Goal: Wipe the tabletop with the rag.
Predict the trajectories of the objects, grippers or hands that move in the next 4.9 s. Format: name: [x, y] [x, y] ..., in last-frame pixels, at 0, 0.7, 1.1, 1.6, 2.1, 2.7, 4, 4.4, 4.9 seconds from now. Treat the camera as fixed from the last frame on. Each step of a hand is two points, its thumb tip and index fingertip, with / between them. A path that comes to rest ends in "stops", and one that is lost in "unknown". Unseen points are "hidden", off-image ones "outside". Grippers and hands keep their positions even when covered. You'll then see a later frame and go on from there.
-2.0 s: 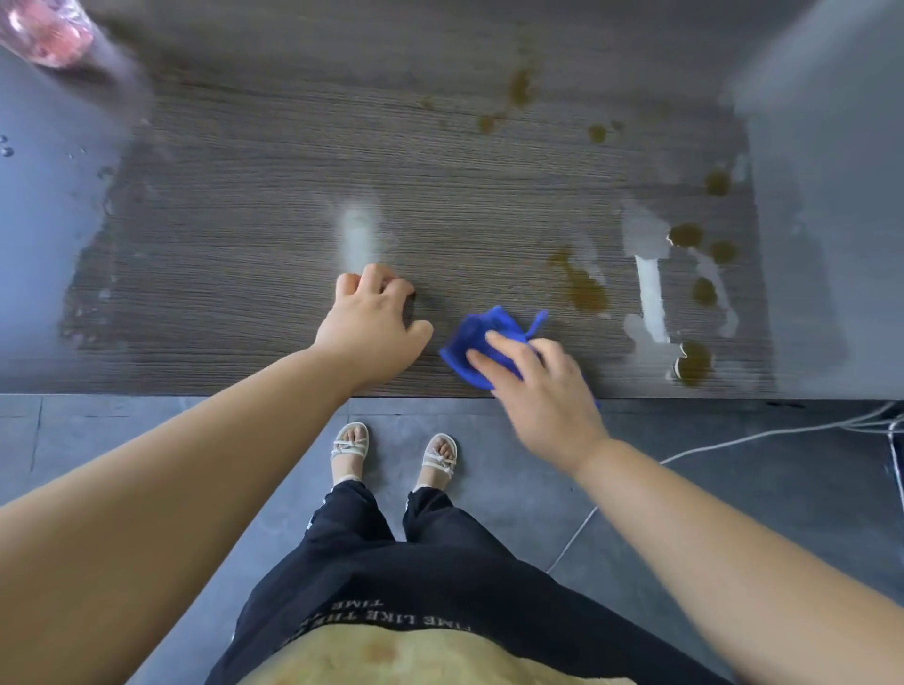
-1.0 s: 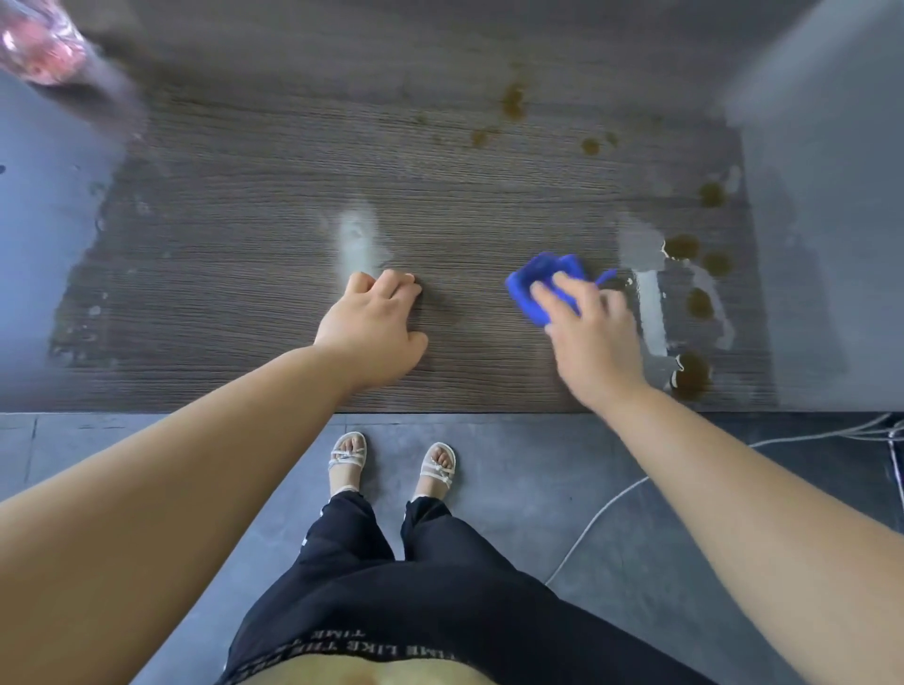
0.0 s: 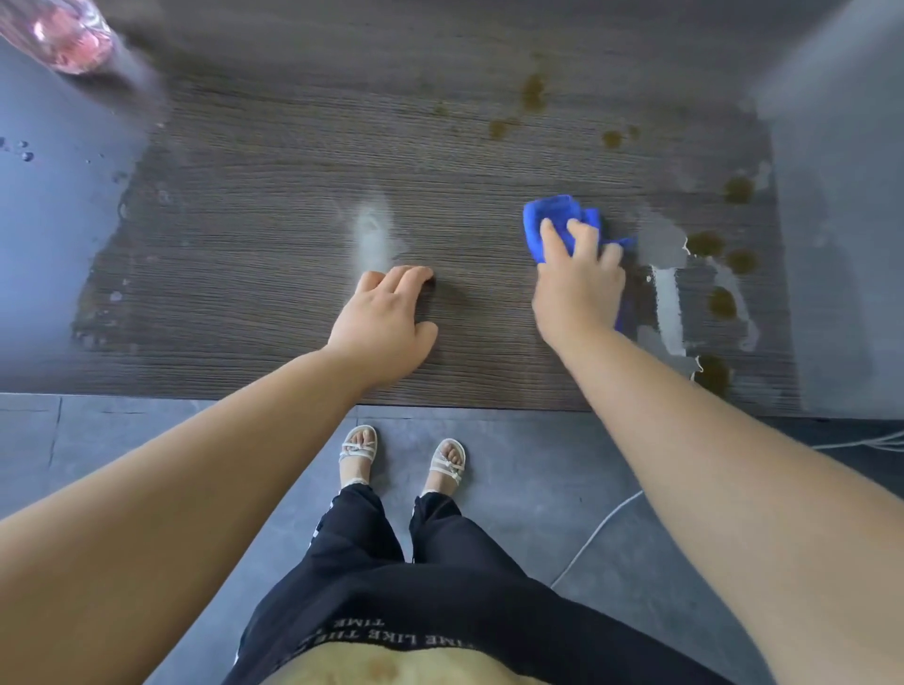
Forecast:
blue rag: [568, 247] [506, 277] [456, 275] [515, 295] [610, 300] [612, 264] [617, 254] [630, 311] [673, 348]
left hand: [423, 316]/[429, 265] [398, 326]/[367, 241] [398, 330]/[366, 238] [398, 330]/[367, 239] [461, 357]/[464, 279] [520, 352]/[510, 280] [497, 348]/[500, 284] [523, 328]/[515, 284] [593, 332]/[588, 301]
right hand: [548, 267]/[554, 218] [516, 307]/[484, 270] [468, 310]/[434, 276] [519, 331]/[490, 293] [596, 322]/[603, 275] [589, 293]/[596, 238] [597, 276]/[602, 223] [621, 347]/[617, 293] [645, 384]/[656, 334]

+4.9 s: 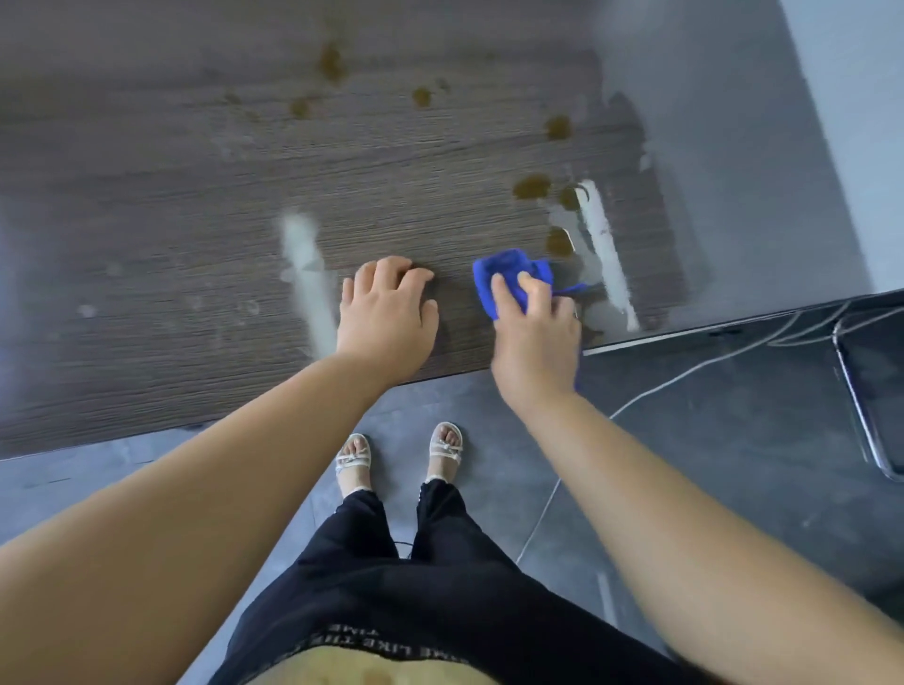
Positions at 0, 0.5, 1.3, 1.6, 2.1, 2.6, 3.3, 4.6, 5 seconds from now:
blue rag: [520, 295] [538, 281] [596, 224] [553, 251] [568, 216] [575, 197] [472, 261] [545, 189] [567, 134]
left hand: [427, 297]/[425, 267] [463, 294]/[443, 263] [456, 359]/[443, 262] [455, 360]/[443, 264] [454, 359]/[442, 264] [455, 357]/[441, 262] [395, 230]/[394, 182] [462, 230]/[439, 183] [454, 240]/[394, 167]
right hand: [503, 336]/[500, 285] [523, 319]/[520, 267] [574, 245]/[585, 195] [551, 277]/[534, 241] [558, 238]/[543, 202] [559, 210]/[557, 174] [463, 295]/[439, 262] [528, 221]/[528, 174] [539, 150]/[554, 104]

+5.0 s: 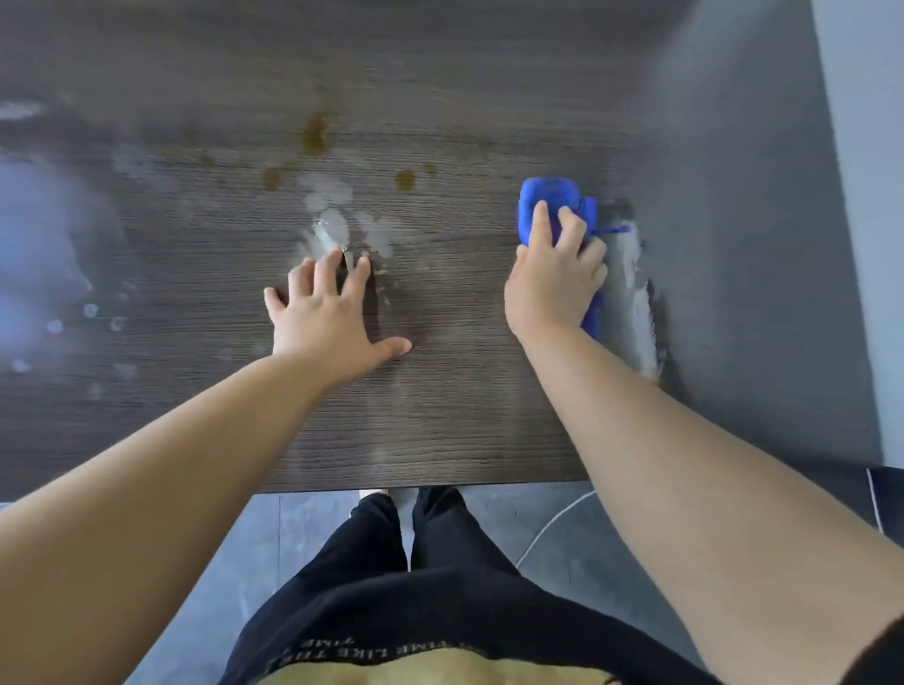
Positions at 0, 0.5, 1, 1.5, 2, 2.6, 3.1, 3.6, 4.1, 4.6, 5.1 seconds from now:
blue rag: [558, 237] [523, 229] [480, 234] [472, 245] [501, 278] [502, 259] [484, 272] [470, 253] [497, 190] [466, 173] [415, 220]
left hand: [413, 338]/[363, 251] [412, 336]/[362, 250] [414, 335]/[363, 249] [415, 336]/[362, 249] [412, 336]/[363, 250] [397, 326]/[362, 250] [399, 342]/[361, 248] [378, 311]/[354, 251] [364, 310]/[325, 231] stops
right hand: [525, 249]/[549, 203] [488, 250]/[503, 204] [459, 265]/[456, 222] [457, 276]/[445, 236] [486, 309]/[476, 280] [476, 263]/[488, 222] [465, 315]/[455, 285] [474, 294]/[440, 266] [487, 190]/[494, 141] [446, 159]/[453, 117] [400, 229]/[380, 183]

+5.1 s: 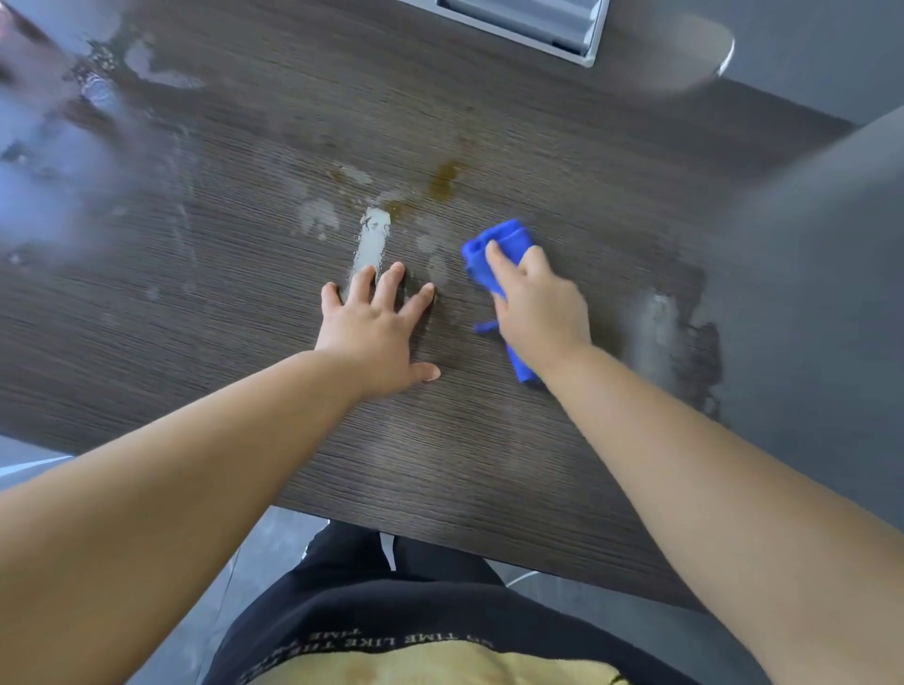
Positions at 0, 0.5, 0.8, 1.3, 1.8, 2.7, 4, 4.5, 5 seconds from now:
blue rag: [513, 287] [515, 319] [531, 267] [499, 250] [491, 225] [404, 251] [293, 219] [280, 191] [312, 147]
left hand: [444, 363]/[429, 273] [440, 342]/[423, 274] [370, 300]/[336, 218] [323, 304]/[282, 196] [321, 305]/[284, 201] [323, 308]/[287, 201] [234, 290]/[186, 195] stops
right hand: [497, 292]/[491, 243] [512, 336]/[493, 288] [520, 261]/[529, 214] [483, 251]/[487, 204] [480, 221]/[483, 181] [412, 268]/[386, 240] [295, 241]/[267, 206] [288, 204]/[252, 169] [305, 153]/[286, 108]

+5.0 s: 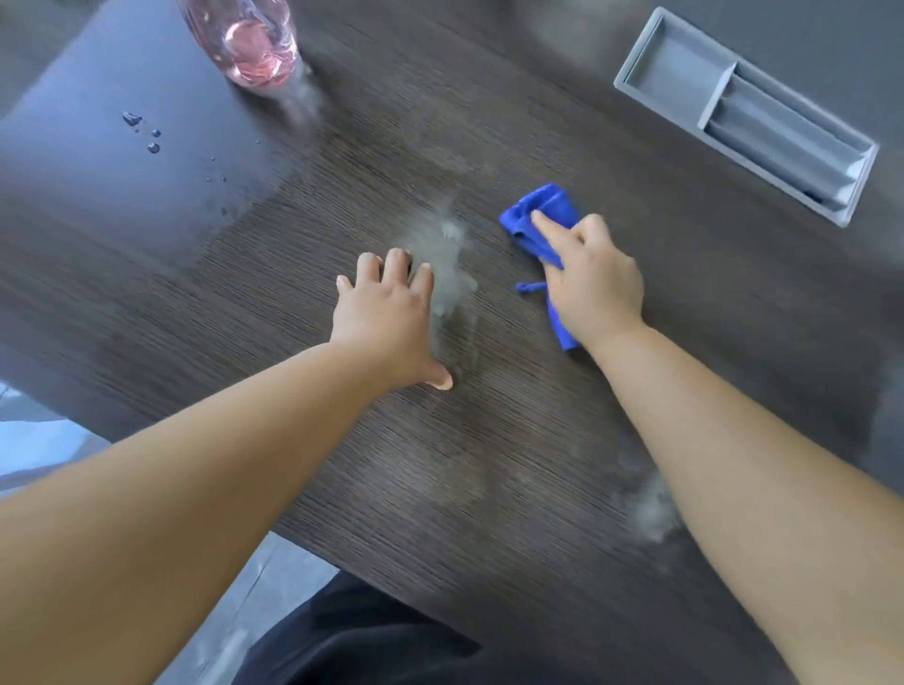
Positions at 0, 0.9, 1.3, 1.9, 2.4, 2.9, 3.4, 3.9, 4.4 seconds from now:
blue rag: [555, 253] [464, 259] [399, 257] [554, 328] [583, 435] [515, 477] [389, 373] [345, 286] [353, 256]
left hand: [456, 383]/[427, 273] [380, 370]/[331, 271] [380, 370]/[325, 267] [367, 374]/[349, 312] [371, 481]/[361, 424] [298, 477]/[326, 416] [203, 427]/[222, 366] [193, 439]/[218, 368] [188, 431]/[220, 366]
right hand: [547, 257]/[540, 209] [466, 271]/[436, 228] [388, 279]/[363, 227] [548, 341]/[537, 290] [575, 443]/[583, 391] [495, 487]/[511, 430] [372, 374]/[390, 323] [339, 300]/[344, 241] [344, 271]/[347, 211]

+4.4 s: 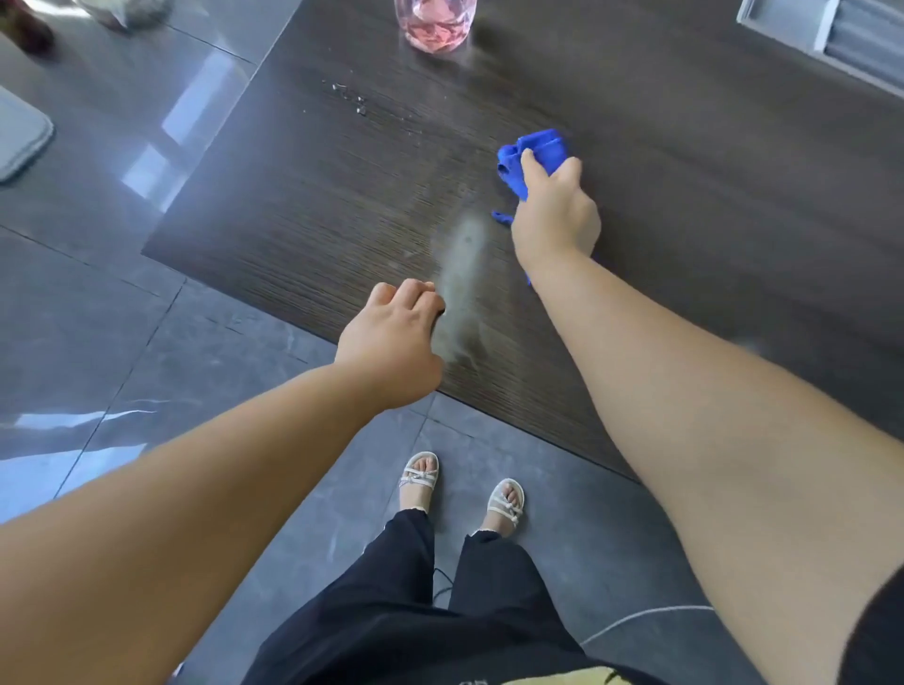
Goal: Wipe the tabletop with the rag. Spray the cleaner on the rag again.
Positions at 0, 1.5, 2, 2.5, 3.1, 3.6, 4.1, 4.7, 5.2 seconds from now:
blue rag: [540, 188] [734, 440] [780, 439] [813, 471] [670, 420] [572, 327] [545, 284] [595, 256] [635, 194]
left hand: [435, 342]/[446, 288] [610, 446]/[626, 397] [630, 451]/[635, 391] [627, 453]/[633, 394] [682, 404]/[654, 379] [569, 296]/[559, 294] [482, 250]/[500, 237] [615, 238]/[554, 185] [642, 142]/[628, 205]
right hand: [536, 200]/[532, 148] [736, 457]/[732, 400] [778, 458]/[772, 404] [808, 480]/[814, 427] [673, 365]/[657, 364] [617, 277]/[592, 270] [581, 272]/[570, 255] [628, 193]/[606, 173] [645, 164]/[615, 136]

